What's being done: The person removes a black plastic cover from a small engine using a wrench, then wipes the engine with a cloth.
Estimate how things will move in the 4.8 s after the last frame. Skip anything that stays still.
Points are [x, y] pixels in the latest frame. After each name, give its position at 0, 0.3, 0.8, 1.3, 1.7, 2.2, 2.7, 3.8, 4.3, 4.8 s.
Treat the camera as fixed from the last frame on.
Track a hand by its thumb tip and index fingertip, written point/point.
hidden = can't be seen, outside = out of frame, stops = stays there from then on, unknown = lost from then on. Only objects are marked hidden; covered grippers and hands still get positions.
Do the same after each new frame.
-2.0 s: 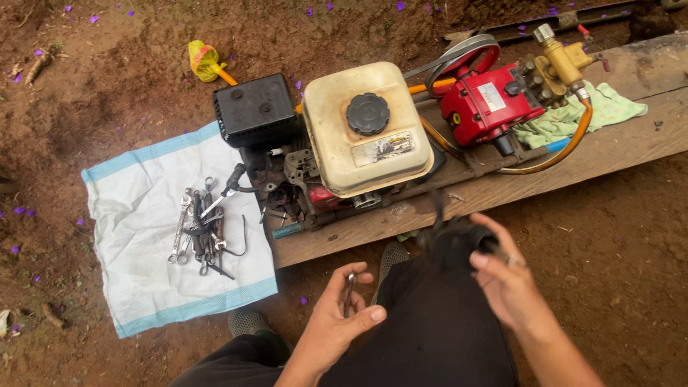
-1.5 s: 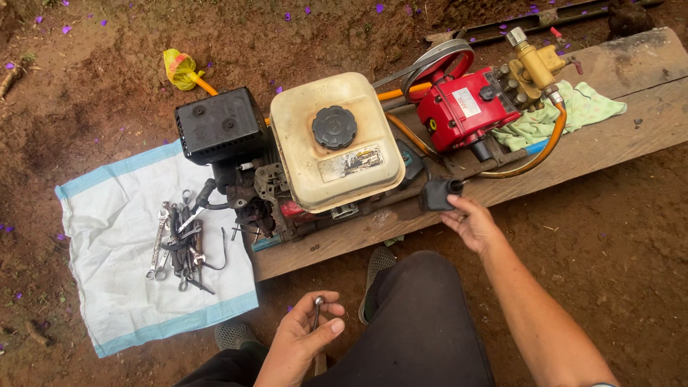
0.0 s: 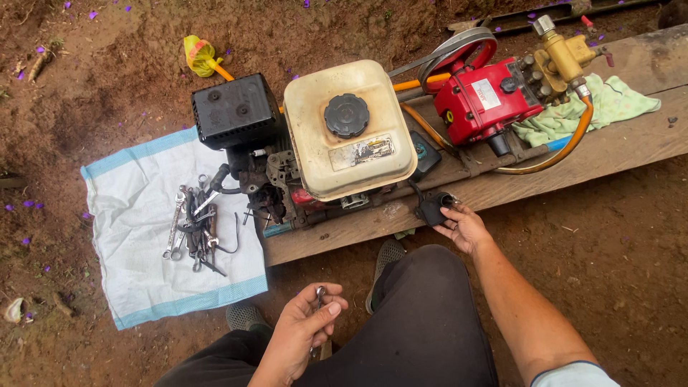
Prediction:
small silver wrench: [317, 309] [318, 308] [290, 288] [287, 281] [252, 272] [205, 257] [199, 260] [226, 253] [236, 250] [223, 256]
left hand: [336, 302]/[339, 291] [335, 300]/[340, 288] [300, 268]/[309, 257] [307, 274]/[311, 267] [284, 263]/[283, 264] [250, 242]/[254, 248] [249, 244]/[254, 247] [263, 243]/[270, 237] [271, 242]/[277, 243] [265, 245]/[271, 244]
right hand: [442, 208]/[448, 204] [437, 212]/[465, 199] [474, 222]/[478, 215] [386, 251]/[384, 241] [329, 271]/[329, 259] [294, 248]/[305, 206] [293, 238]/[302, 209] [366, 277]/[372, 272] [358, 276]/[360, 268] [264, 188]/[256, 167]

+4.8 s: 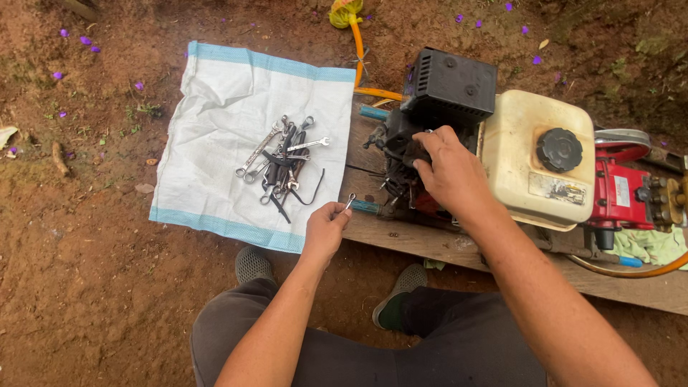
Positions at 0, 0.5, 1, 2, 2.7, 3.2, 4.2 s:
small silver wrench: [346, 207] [333, 205] [335, 219] [344, 212] stops
left hand: [350, 212]/[350, 214] [339, 208]/[339, 207] [331, 228]/[336, 220] [331, 232]/[326, 212] [376, 235]/[364, 243] unknown
right hand: [413, 163]/[415, 140] [400, 169]/[405, 139] [526, 151]/[545, 121] [514, 152]/[532, 126] [512, 152]/[532, 126] [509, 151]/[529, 125] [451, 294]/[444, 285]

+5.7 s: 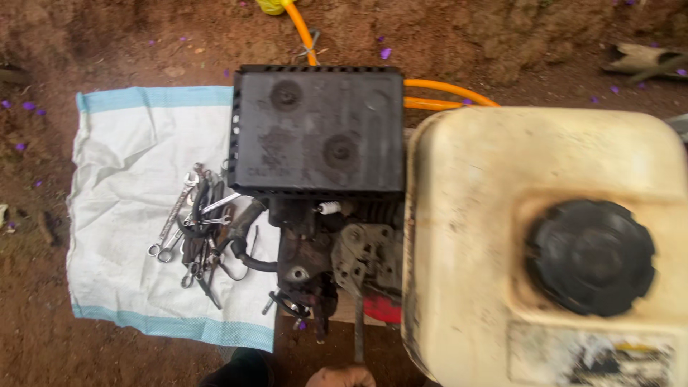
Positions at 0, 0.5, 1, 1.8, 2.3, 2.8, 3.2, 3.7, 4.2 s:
small light green cloth: hidden hidden hidden [458, 339] [392, 383] outside outside outside outside
right hand: [430, 302]/[443, 281] [431, 308]/[445, 287] [437, 312]/[451, 290] outside/[477, 350] outside outside outside outside outside

